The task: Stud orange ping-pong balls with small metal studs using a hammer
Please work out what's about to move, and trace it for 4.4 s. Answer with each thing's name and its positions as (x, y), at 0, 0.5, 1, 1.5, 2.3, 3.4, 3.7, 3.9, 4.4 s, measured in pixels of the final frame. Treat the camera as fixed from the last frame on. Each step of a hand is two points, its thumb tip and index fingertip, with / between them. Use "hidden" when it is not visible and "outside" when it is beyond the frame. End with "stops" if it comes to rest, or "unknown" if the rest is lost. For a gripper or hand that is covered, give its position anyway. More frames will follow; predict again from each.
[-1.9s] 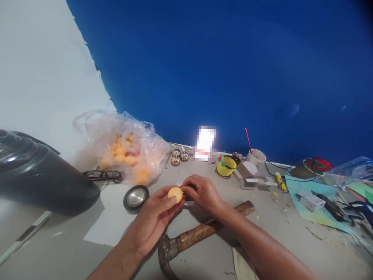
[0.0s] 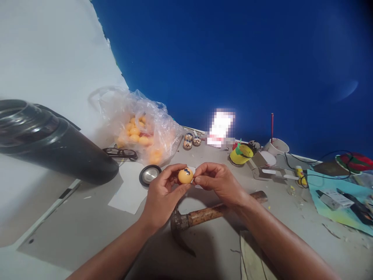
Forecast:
orange ping-pong ball with studs: (185, 176) (186, 176) (185, 179) (188, 179) (186, 177) (177, 174) stops
claw hammer with wooden handle: (208, 214) (208, 214) (208, 214) (208, 214) (211, 214) (236, 176) (236, 184) (221, 210) (212, 215)
left hand: (192, 182)/(185, 168) (189, 183)/(187, 168) (187, 184)/(188, 170) (194, 186)/(190, 170) (191, 184)/(186, 169) (186, 182)/(183, 163) (185, 182)/(180, 161) stops
right hand: (193, 179)/(196, 179) (191, 179)/(194, 179) (190, 180)/(193, 180) (194, 175)/(197, 180) (203, 225)/(202, 214) (210, 181)/(195, 170) (215, 190)/(217, 189) (214, 218)/(216, 214) (188, 235)/(187, 217)

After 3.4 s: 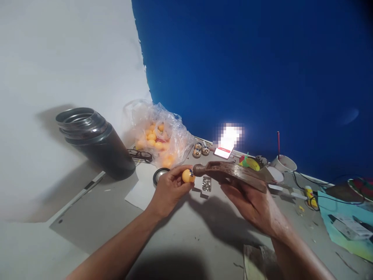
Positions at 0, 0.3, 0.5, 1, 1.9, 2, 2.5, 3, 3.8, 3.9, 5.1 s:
orange ping-pong ball with studs: (188, 177) (187, 175) (187, 174) (188, 175) (193, 180) (193, 179) (196, 182) (196, 182) (191, 176) (191, 176) (196, 182)
claw hammer with wooden handle: (242, 179) (241, 187) (227, 213) (217, 221) (211, 222) stops
left hand: (196, 184)/(194, 168) (195, 184)/(191, 166) (193, 180)/(190, 165) (194, 182)/(191, 167) (193, 186)/(190, 163) (191, 187)/(189, 162) (190, 189)/(194, 169) (191, 188)/(198, 170) (195, 183)/(189, 165) (195, 183)/(190, 166) (202, 190)/(198, 174)
right hand: (218, 184)/(206, 173) (223, 194)/(224, 194) (220, 222)/(221, 218) (193, 239)/(192, 222) (208, 183)/(208, 184) (207, 182)/(208, 183) (209, 179)/(209, 182) (208, 181)/(209, 183) (207, 183)/(205, 180) (207, 182)/(205, 182) (210, 179)/(207, 182)

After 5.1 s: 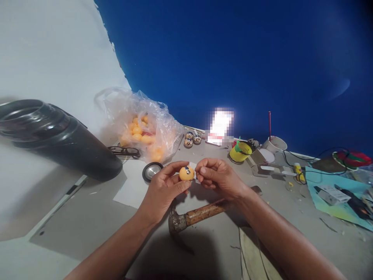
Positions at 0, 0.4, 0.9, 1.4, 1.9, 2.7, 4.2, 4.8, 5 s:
right hand: (200, 169)/(198, 173) (197, 176)/(198, 176) (192, 179)/(194, 178) (192, 179)/(194, 178) (192, 178)/(193, 178) (190, 178)/(193, 178) (198, 169)/(200, 178) (207, 161)/(211, 166) (210, 166)/(212, 171)

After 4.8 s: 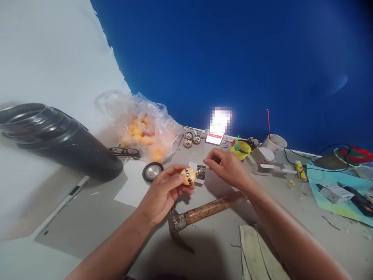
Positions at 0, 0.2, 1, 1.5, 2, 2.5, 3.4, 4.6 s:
orange ping-pong ball with studs: (188, 177) (187, 177) (167, 163) (177, 170) (178, 172) (166, 162) (180, 164) (184, 167)
claw hammer with wooden handle: (206, 210) (206, 210) (222, 186) (230, 164) (220, 165) (220, 198) (210, 213) (210, 213)
left hand: (188, 174)/(188, 169) (186, 175)/(188, 166) (175, 170)/(171, 153) (185, 177)/(182, 160) (188, 178)/(183, 161) (173, 168)/(172, 153) (184, 169)/(179, 157) (190, 172)/(183, 161)
right hand: (206, 160)/(210, 165) (209, 165)/(211, 170) (205, 200)/(190, 204) (207, 169)/(192, 157) (206, 174)/(193, 165) (195, 209)/(198, 203) (202, 173)/(204, 173) (201, 173)/(200, 175)

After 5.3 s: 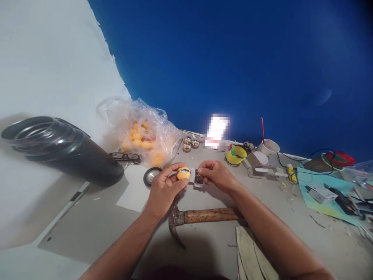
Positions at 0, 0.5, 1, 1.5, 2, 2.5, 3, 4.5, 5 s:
orange ping-pong ball with studs: (184, 174) (186, 175) (185, 176) (185, 176) (188, 178) (186, 179) (184, 178) (176, 171) (174, 169)
left hand: (190, 178)/(185, 166) (190, 181)/(186, 168) (189, 181)/(188, 170) (188, 181)/(189, 169) (191, 184)/(191, 170) (190, 180)/(188, 174) (187, 178)/(188, 172) (184, 177)/(178, 164) (177, 174)/(173, 162)
right hand: (194, 171)/(200, 175) (193, 178)/(194, 178) (191, 178)/(192, 178) (190, 178)/(192, 179) (189, 179)/(198, 180) (192, 175)/(195, 183) (197, 172)/(200, 178) unknown

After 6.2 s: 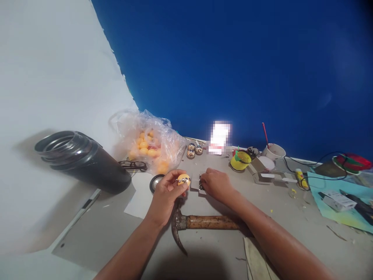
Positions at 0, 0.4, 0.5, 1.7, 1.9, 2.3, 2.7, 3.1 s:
left hand: (189, 183)/(185, 175) (190, 182)/(186, 175) (190, 182)/(186, 175) (194, 188)/(187, 176) stops
right hand: (204, 181)/(204, 184) (204, 182)/(205, 184) (204, 182)/(205, 184) (201, 180)/(200, 182) (200, 185)/(200, 184) (197, 186)/(198, 186) stops

